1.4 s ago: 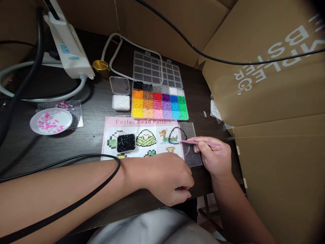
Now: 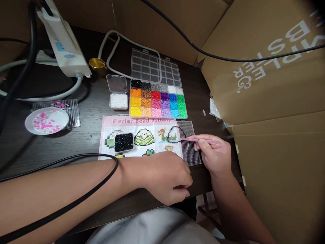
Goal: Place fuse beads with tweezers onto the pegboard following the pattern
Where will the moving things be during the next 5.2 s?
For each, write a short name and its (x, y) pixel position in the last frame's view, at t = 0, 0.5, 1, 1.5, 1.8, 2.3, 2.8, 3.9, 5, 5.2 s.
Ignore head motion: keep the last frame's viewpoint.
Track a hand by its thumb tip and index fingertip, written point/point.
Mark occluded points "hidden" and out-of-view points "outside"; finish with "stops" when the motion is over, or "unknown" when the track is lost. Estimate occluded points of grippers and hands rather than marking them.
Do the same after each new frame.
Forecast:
pink tweezers: (199, 140) (199, 140) (199, 141) (199, 143) (196, 144) (197, 142) (210, 136) (218, 133) (215, 135) (207, 138)
right hand: (197, 138)/(193, 137) (197, 138)/(192, 138) (196, 139)/(191, 138) (197, 142)/(191, 141) (191, 143)/(185, 143) (195, 141)/(189, 141) (211, 134)/(206, 134) (226, 131)/(223, 132) (223, 133)/(216, 133) (207, 137)/(202, 133)

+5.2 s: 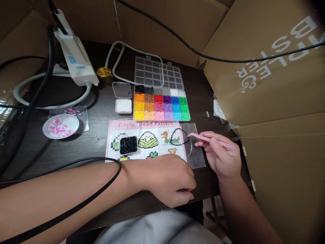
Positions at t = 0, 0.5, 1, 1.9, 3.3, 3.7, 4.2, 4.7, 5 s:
pink tweezers: (210, 140) (204, 141) (204, 139) (203, 141) (204, 141) (204, 141) (204, 142) (216, 136) (226, 132)
right hand: (211, 139)/(205, 135) (202, 139)/(198, 139) (202, 139)/(198, 138) (200, 140)/(196, 140) (201, 140)/(198, 141) (200, 140)/(197, 141) (200, 142)/(197, 142) (216, 134)/(212, 133) (229, 130)/(224, 129)

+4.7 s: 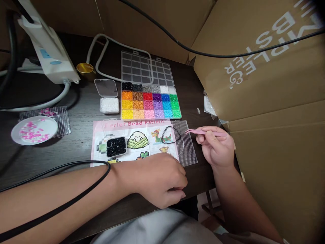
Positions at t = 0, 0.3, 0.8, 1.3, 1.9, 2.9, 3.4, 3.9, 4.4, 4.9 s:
pink tweezers: (206, 133) (215, 129) (212, 134) (211, 131) stops
right hand: (206, 131)/(202, 130) (218, 126)/(213, 125) (211, 131)/(210, 132) (210, 127)/(205, 128) (212, 124)/(206, 127) (208, 125)/(203, 126) (207, 126)/(202, 127) (208, 125)/(203, 126) (209, 125)/(205, 125) (209, 126)/(206, 124)

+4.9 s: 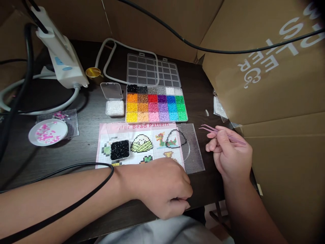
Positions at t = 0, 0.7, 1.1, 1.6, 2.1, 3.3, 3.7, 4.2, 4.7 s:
pink tweezers: (222, 134) (222, 134) (220, 137) (208, 143) (207, 143) (208, 145) (208, 145) stops
right hand: (219, 130)/(215, 128) (220, 130)/(216, 129) (216, 134)/(212, 132) (199, 142)/(197, 140) (198, 142)/(196, 141) (200, 143)/(198, 143) (200, 143)/(197, 146) (197, 145)/(193, 146) (197, 144)/(193, 146)

